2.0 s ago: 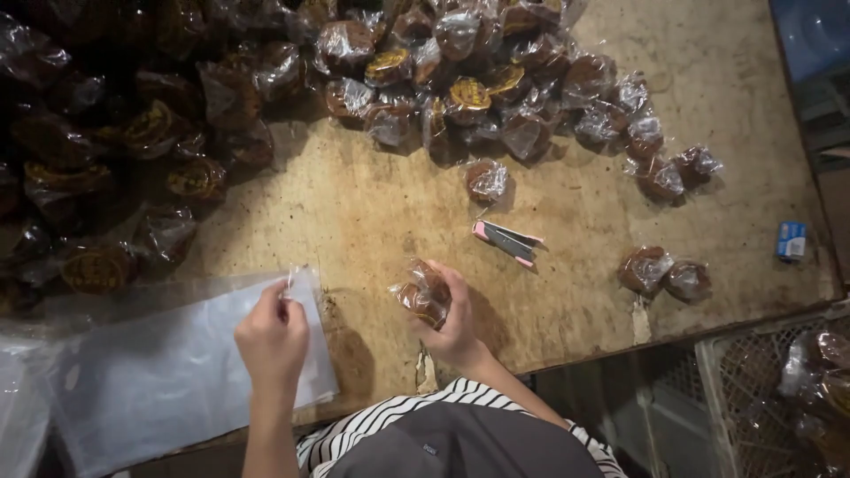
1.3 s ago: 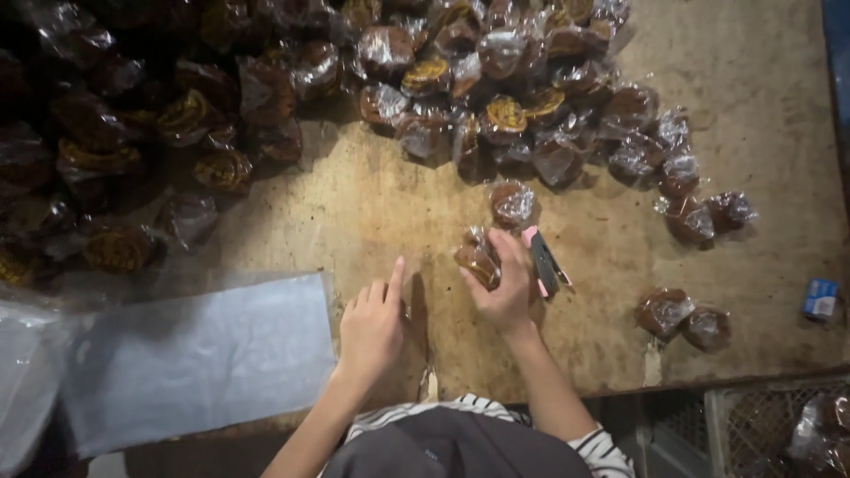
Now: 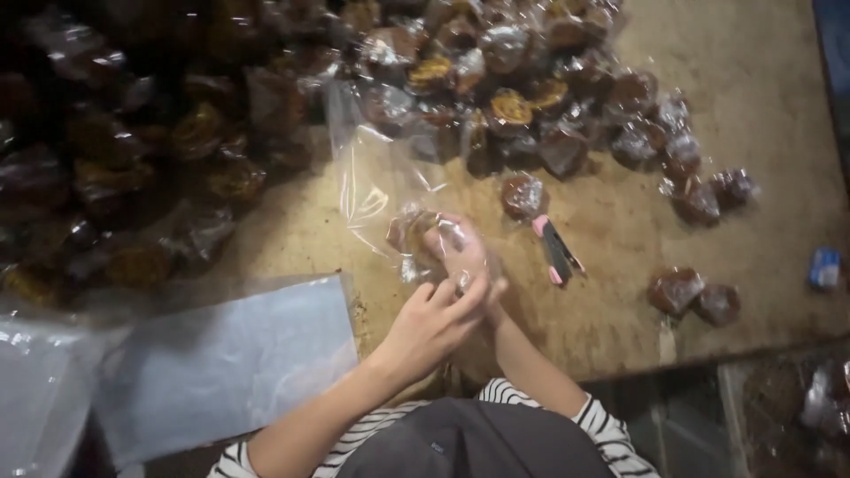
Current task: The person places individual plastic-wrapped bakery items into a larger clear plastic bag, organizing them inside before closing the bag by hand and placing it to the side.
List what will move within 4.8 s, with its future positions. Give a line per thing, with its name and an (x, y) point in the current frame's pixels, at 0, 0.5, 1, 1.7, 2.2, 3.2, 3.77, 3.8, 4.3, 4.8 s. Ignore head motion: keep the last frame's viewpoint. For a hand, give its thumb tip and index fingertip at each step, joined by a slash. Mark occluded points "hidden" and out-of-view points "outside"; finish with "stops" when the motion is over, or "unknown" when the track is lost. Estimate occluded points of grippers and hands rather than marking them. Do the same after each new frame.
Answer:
large clear plastic bag: (392, 186) (389, 230) (385, 224) (392, 236) (390, 224) (390, 224) (383, 239) (383, 236) (384, 235) (398, 239)
pair of wrapped brown cakes: (414, 236) (404, 274) (403, 275) (395, 279) (386, 261) (387, 266) hidden hidden hidden (395, 267)
wrapped brown cake with yellow label: (510, 109) (510, 109) (510, 109) (508, 117) (427, 134) (449, 252) (425, 231) (425, 228) (420, 221) hidden
left hand: (460, 305)/(489, 298) (434, 298)/(387, 253) (436, 300)/(385, 254) (448, 289)/(409, 249) (419, 269)/(431, 244) (473, 324)/(469, 258) (444, 263)/(445, 225) (445, 262)/(445, 224) (442, 262)/(441, 221) (407, 187)/(395, 164)
right hand: (422, 234)/(432, 222) (427, 301)/(427, 243) (576, 334)/(546, 343) (499, 122)/(529, 112) (422, 149)/(431, 116) (455, 257)/(469, 239) (442, 244)/(457, 224) (440, 243)/(459, 227) (442, 254)/(440, 248) (455, 112)/(444, 88)

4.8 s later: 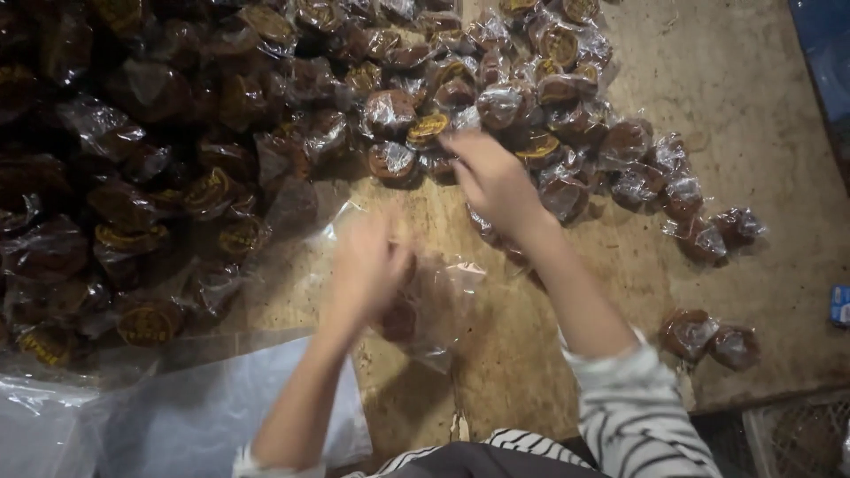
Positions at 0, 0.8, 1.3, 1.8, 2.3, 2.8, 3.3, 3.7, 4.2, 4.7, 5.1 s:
large clear plastic bag: (405, 279) (405, 279) (394, 282) (368, 271) (417, 324) (432, 309) (423, 307) (420, 297) (412, 291) (418, 289) (410, 283)
pair of wrapped brown cakes: (396, 316) (396, 316) (387, 315) (373, 308) (349, 296) hidden hidden hidden (342, 258) (336, 263) (329, 256)
wrapped brown cake with yellow label: hidden hidden (386, 275) (386, 275) (386, 275) (376, 262) (366, 239) stops
wrapped brown cake with yellow label: (428, 130) (469, 231) (510, 350) (445, 327) (393, 307) (403, 287) (388, 290) (385, 282) (393, 276) (390, 280) (376, 260)
left hand: (407, 239)/(395, 216) (437, 188)/(432, 207) (455, 336)/(445, 297) (461, 335)/(458, 300) (542, 451)/(545, 415) (415, 288)/(400, 245) (377, 303)/(367, 259) (357, 289)/(357, 250) (375, 287)/(361, 246) (392, 300)/(386, 257) (389, 298)/(398, 261)
right hand: (451, 166)/(440, 145) (441, 231)/(480, 180) (507, 363)/(479, 322) (432, 319)/(431, 319) (411, 306)/(422, 269) (418, 305)/(412, 275) (403, 309)/(397, 277) (397, 304)/(371, 288) (409, 283)/(414, 260) (408, 308)/(425, 279) (402, 285)/(398, 272)

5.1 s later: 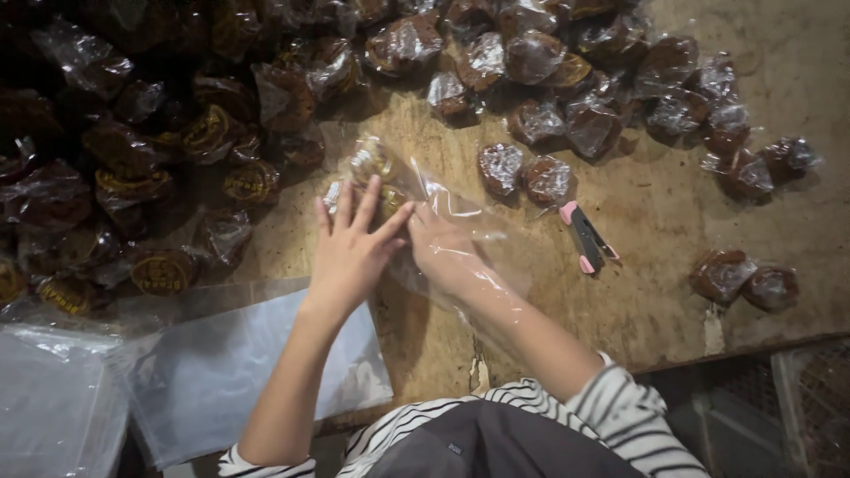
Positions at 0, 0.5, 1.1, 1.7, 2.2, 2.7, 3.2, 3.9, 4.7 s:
large clear plastic bag: (425, 232) (434, 244) (428, 231) (421, 232) (417, 225) (420, 245) (434, 234) (443, 238) (438, 233)
pink and black stapler: (587, 238) (614, 222) (631, 195) stops
pair of wrapped brown cakes: (339, 199) (343, 204) (345, 215) stops
wrapped brown cake with yellow label: (389, 206) (398, 207) (395, 217) (395, 217) (395, 217) (395, 217) (407, 221) (401, 208) (398, 206)
wrapped brown cake with yellow label: (571, 70) (571, 70) (567, 76) (526, 80) (527, 285) (449, 253) (466, 247) (453, 220) (448, 211)
left hand: (404, 246)/(412, 206) (444, 262)/(414, 222) (498, 318)/(508, 315) (492, 322)/(503, 324) (486, 292)/(497, 269) (522, 346)/(543, 334) (468, 274)/(465, 228) (467, 229)/(464, 187) (471, 236)/(477, 200)
right hand: (416, 234)/(412, 221) (586, 238)/(573, 230) (556, 89)/(569, 67) (511, 90)/(534, 81) (530, 265)/(506, 262) (464, 261)/(470, 239) (482, 264)/(507, 236) (477, 269)/(488, 265) (457, 258)/(459, 264)

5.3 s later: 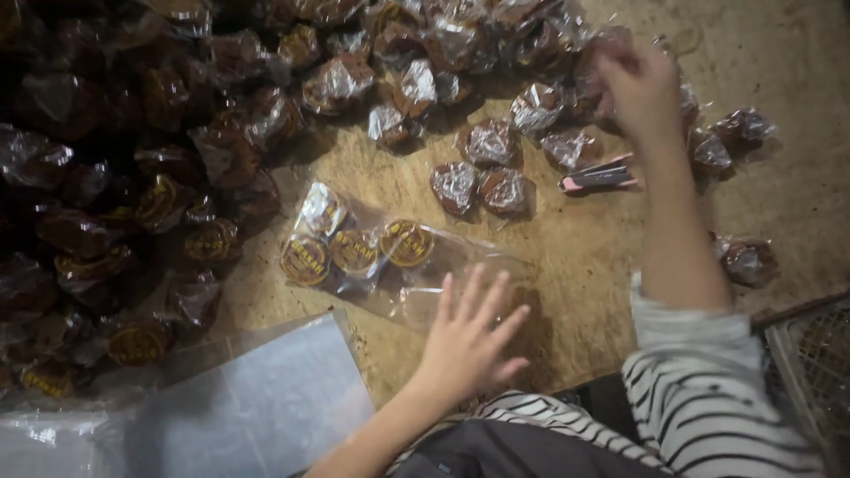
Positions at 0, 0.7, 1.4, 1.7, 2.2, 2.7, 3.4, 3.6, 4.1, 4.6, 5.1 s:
large clear plastic bag: (392, 259) (396, 261) (387, 265) (383, 268) (376, 267) (366, 275) (381, 267) (382, 265) (388, 278) stops
wrapped brown cake with yellow label: hidden (577, 64) (608, 160) (566, 146) (466, 158) (548, 306) (452, 312) (451, 308) (427, 317) (392, 310) (381, 310)
wrapped brown cake: (486, 142) (486, 142) (486, 142) (486, 142) (487, 165) (526, 309) (445, 321) (444, 320) hidden hidden hidden
left hand: (530, 365)/(528, 305) (487, 335)/(499, 315) (477, 331)/(491, 308) (475, 342)/(493, 315) (479, 342)/(479, 342) (466, 339)/(475, 310) (461, 379)/(457, 373) (467, 384)/(461, 373) (483, 382)/(417, 302) (495, 400)/(425, 301) (496, 399)/(422, 306)
right hand: (602, 63)/(595, 57) (573, 55)/(594, 66) (602, 166)/(616, 118) (546, 156)/(588, 102) (447, 171)/(473, 138) (542, 310)/(509, 281) (455, 323)/(458, 287) (454, 309)/(452, 289) (455, 317)/(445, 314) (462, 338)/(455, 339) (446, 335)/(442, 335)

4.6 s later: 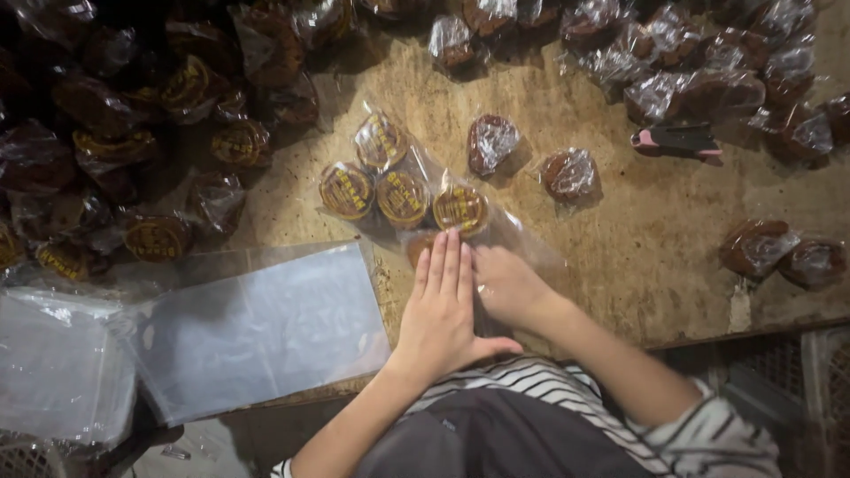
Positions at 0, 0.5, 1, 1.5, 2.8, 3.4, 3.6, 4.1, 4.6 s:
large clear plastic bag: (432, 219) (430, 220) (425, 215) (424, 215) (417, 208) (410, 206) (412, 210) (397, 204) (452, 236)
pair of wrapped brown cakes: (347, 191) (347, 191) (347, 191) (347, 191) (347, 191) (347, 191) (347, 191) (339, 210) hidden
wrapped brown cake with yellow label: (380, 141) (380, 141) (380, 141) (380, 141) (380, 141) (380, 141) (380, 141) (345, 151) hidden
wrapped brown cake with yellow label: (401, 197) (401, 197) (401, 197) (401, 197) (401, 197) (401, 197) (401, 197) (382, 192) hidden
wrapped brown cake with yellow label: (460, 210) (460, 210) (460, 210) (460, 210) (460, 210) (460, 210) (460, 210) (416, 184) hidden
wrapped brown cake with yellow label: (425, 251) (414, 248) (409, 242) (393, 239) (387, 231) (385, 232) (385, 233) (406, 237) hidden
left hand: (524, 358)/(466, 247) (526, 357)/(462, 251) (406, 279)/(412, 230) (425, 296)/(422, 242) (454, 294)/(413, 234) (456, 291)/(429, 237) (430, 285)/(415, 235) (418, 262)/(421, 241) (452, 295)/(387, 194)
right hand: (490, 292)/(482, 292) (476, 286)/(471, 286) (446, 277)/(446, 266) (449, 278)/(437, 266) (458, 277)/(455, 267) (457, 241)/(467, 245) (491, 287)/(462, 268) (472, 245)/(452, 236) (641, 403)/(670, 360)

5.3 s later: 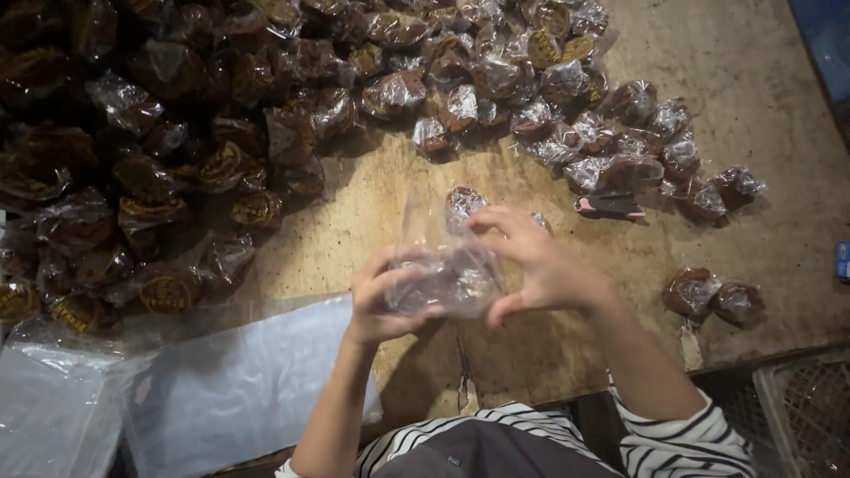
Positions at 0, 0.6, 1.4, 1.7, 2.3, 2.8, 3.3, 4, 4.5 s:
large clear plastic bag: (441, 266) (454, 262) (439, 236) (440, 243) (458, 257) (434, 251) (448, 258) (447, 247) (434, 244)
left hand: (444, 310)/(426, 271) (434, 242)/(428, 234) (428, 230)/(418, 233) (419, 234)/(412, 221) (462, 270)/(459, 197) (440, 288)/(421, 215) (441, 323)/(410, 194) (435, 235)/(426, 223) (432, 184)/(434, 207)
right hand: (484, 324)/(465, 241) (521, 193)/(550, 178) (448, 234)/(450, 231) (460, 237)/(458, 240) (474, 201)/(472, 201) (471, 252)/(472, 251) (469, 292)/(477, 276) (516, 214)/(526, 220) (451, 204)/(454, 202)

